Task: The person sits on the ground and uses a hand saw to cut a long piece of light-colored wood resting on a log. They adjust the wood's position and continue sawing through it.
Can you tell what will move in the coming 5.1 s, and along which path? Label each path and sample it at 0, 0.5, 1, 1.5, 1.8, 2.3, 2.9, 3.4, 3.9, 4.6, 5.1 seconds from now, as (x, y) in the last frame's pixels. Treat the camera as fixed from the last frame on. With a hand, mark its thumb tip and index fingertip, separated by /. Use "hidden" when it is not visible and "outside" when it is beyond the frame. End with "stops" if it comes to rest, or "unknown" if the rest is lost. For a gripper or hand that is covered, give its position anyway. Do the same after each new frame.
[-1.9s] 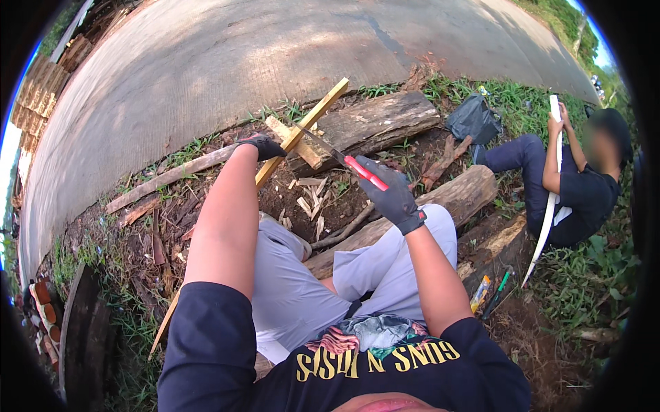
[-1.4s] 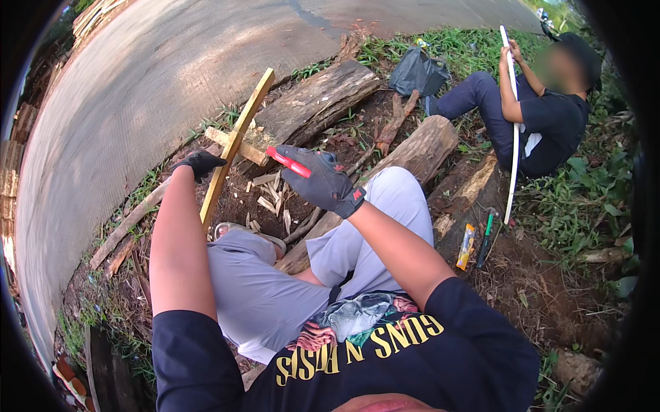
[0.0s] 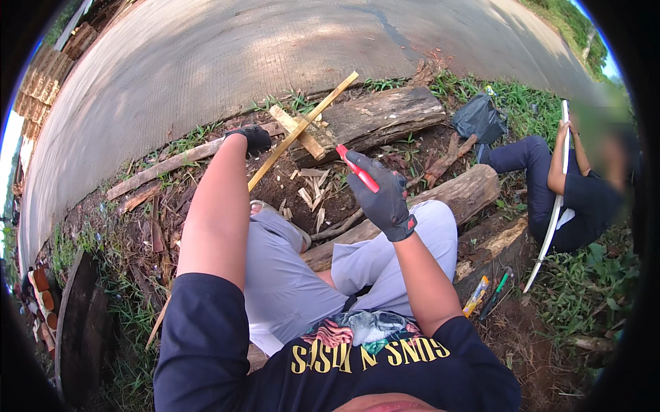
hand saw with red handle: (338, 147) (364, 92) (422, 206) (387, 185) (365, 164) (371, 170) (306, 114) (344, 97) (491, 208) (525, 228) (553, 240)
long light-colored wood plank: (256, 179) (256, 179) (256, 179) (256, 179) (278, 150) (274, 150) (266, 149) (199, 302) stops
left hand: (268, 144)/(264, 149) (274, 145)/(266, 147) (274, 145)/(261, 144) (291, 150)/(274, 119) (292, 178)/(281, 151) (288, 175)/(282, 152) (293, 176)/(286, 151) (280, 169)/(269, 157) (269, 331)/(259, 327) (277, 339)/(269, 332) (276, 337)/(268, 329)
right hand: (352, 178)/(352, 155) (390, 151)/(392, 119) (443, 248)/(448, 227) (407, 229)/(414, 198) (387, 202)/(387, 174) (396, 201)/(393, 178) (317, 128)/(316, 113) (395, 121)/(391, 97) (481, 178)/(483, 159) (545, 248)/(550, 227) (569, 278)/(579, 253)

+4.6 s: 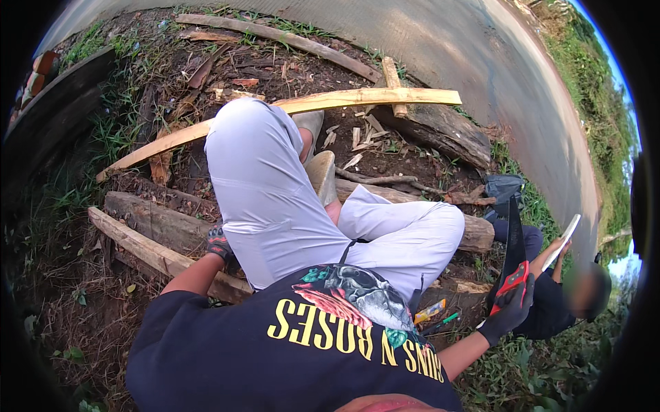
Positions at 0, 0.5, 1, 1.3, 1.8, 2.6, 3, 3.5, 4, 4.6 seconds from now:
hand saw with red handle: (514, 263) (537, 272) (552, 185) (459, 51) (320, 34) (333, 21) (392, 3) outside outside outside
left hand: (239, 238)/(234, 227) (238, 235)/(235, 224) (248, 242)/(244, 230) (257, 253)/(253, 241) (261, 254)/(256, 244) (269, 255)/(260, 252) (263, 170)/(260, 182) (212, 120)/(214, 132) (316, 277)/(330, 290) (554, 157)/(545, 153)
right hand: (522, 285)/(530, 274) (538, 307)/(550, 294) (564, 228)/(571, 211) (489, 76)/(489, 61) (340, 36)/(337, 25) (356, 16)/(349, 11) (405, 2)/(399, 2) outside outside outside

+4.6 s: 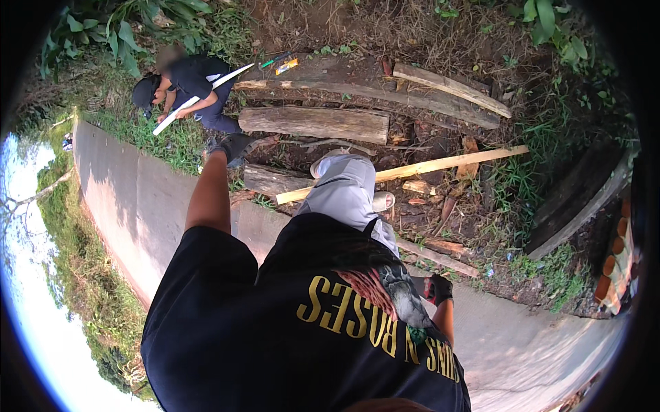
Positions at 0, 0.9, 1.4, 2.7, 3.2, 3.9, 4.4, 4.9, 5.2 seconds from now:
hand saw with red handle: (423, 285) (444, 275) (394, 294) (396, 235) (396, 235) (393, 226) stops
long light-colored wood plank: (402, 172) (402, 172) (402, 172) (381, 183) (389, 161) (389, 161) (389, 161) (393, 177) (400, 174)
short wood block: hidden hidden hidden hidden (340, 201) (361, 134) (357, 121) stops
left hand: (255, 143)/(253, 149) (286, 109)/(285, 110) (381, 153)/(376, 142) (329, 220)/(337, 215) (322, 215)/(328, 213) (359, 144)/(356, 138) (354, 146)/(353, 125) (343, 196)/(342, 183) (351, 192)/(352, 184)
right hand: (434, 275)/(433, 281) (452, 283)/(456, 277) (399, 295)/(402, 295) (385, 244)/(389, 240) (386, 243)/(390, 240) (383, 236)/(388, 231) (380, 232)/(385, 228) stops

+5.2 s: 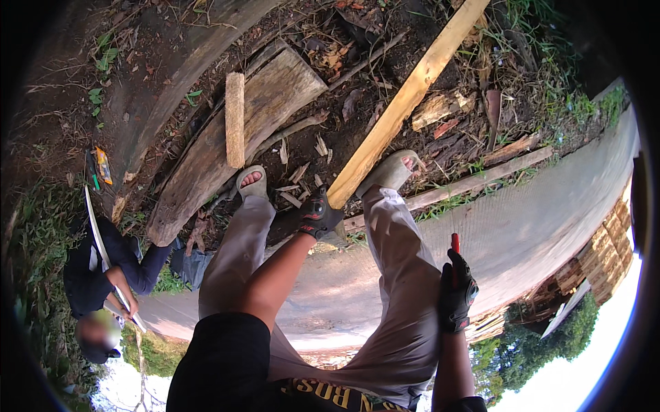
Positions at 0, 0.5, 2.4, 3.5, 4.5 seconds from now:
hand saw with red handle: (455, 237) (433, 240) (470, 205) (482, 70) (422, 93)
long light-colored wood plank: (392, 122) (436, 114) (336, 44) (313, 70) (336, 136)
short wood block: (235, 121) (235, 121) (235, 121) (235, 121) (257, 153)
left hand: (342, 207)/(330, 188) (356, 250)/(354, 229) (299, 86)/(288, 70) (305, 80)/(296, 54) (264, 134)/(249, 105)
right hand: (449, 266)/(453, 250) (430, 271)/(433, 255) (460, 259)/(469, 243) (453, 173)/(465, 153) (421, 191)/(424, 175)

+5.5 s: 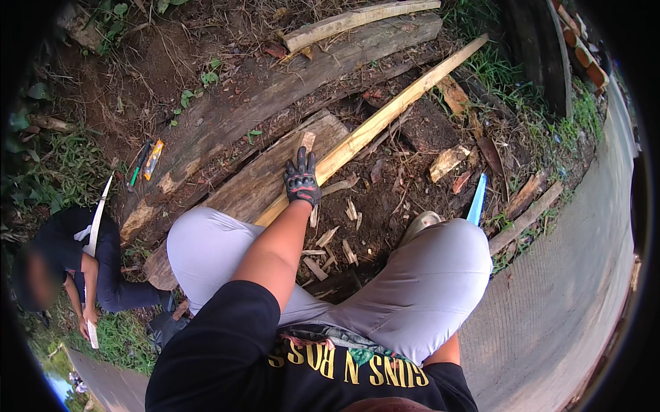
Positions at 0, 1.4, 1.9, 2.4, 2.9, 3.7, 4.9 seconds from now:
long light-colored wood plank: (363, 134) (344, 118) (330, 125) (335, 118) (366, 105) (358, 110) (382, 97)
thick weathered brown log: (253, 191) (253, 191) (253, 191) (244, 200) (250, 183) (263, 201) (260, 191)
left hand: (311, 186)/(309, 153) (302, 159)/(298, 134) (300, 156)/(297, 144) (308, 170)/(300, 149) (305, 172)/(294, 146) (298, 172)/(292, 153) (298, 171)/(292, 152)
right hand: (435, 268)/(440, 259) (465, 279)/(471, 270) (498, 198)/(495, 185) (360, 131)/(365, 133) (348, 129)/(353, 127) (341, 134)/(339, 129) (367, 101)/(364, 100)

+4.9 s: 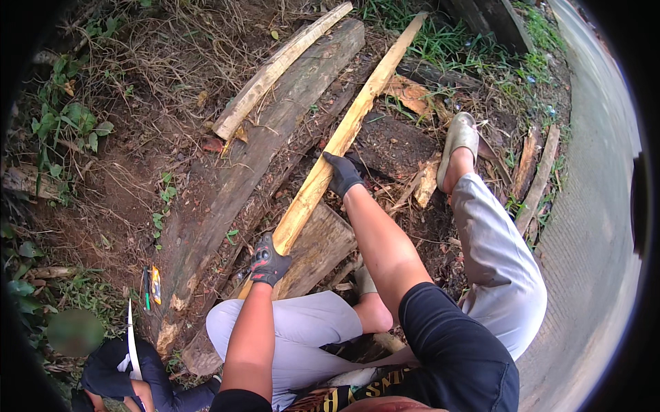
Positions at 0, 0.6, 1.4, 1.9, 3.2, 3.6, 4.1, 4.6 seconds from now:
long light-colored wood plank: (332, 157) (273, 168) (352, 242) (402, 174) (393, 187) (385, 189) (394, 189) (395, 187)
short wood block: hidden hidden hidden hidden (335, 234) (342, 237) (324, 220) (323, 219)
left hand: (288, 255)/(276, 238) (181, 311)/(162, 283) (192, 358)/(172, 337) (327, 218)/(328, 200) (296, 252)/(281, 228) (294, 252)/(280, 232) (300, 250)/(288, 233) (304, 248)/(294, 226)
right hand: (327, 152)/(325, 151) (236, 201)/(237, 197) (277, 299)/(277, 289) (426, 163)/(427, 163) (366, 207)/(359, 198) (361, 246)/(368, 227) (328, 256)/(353, 242) (403, 288)/(427, 238)

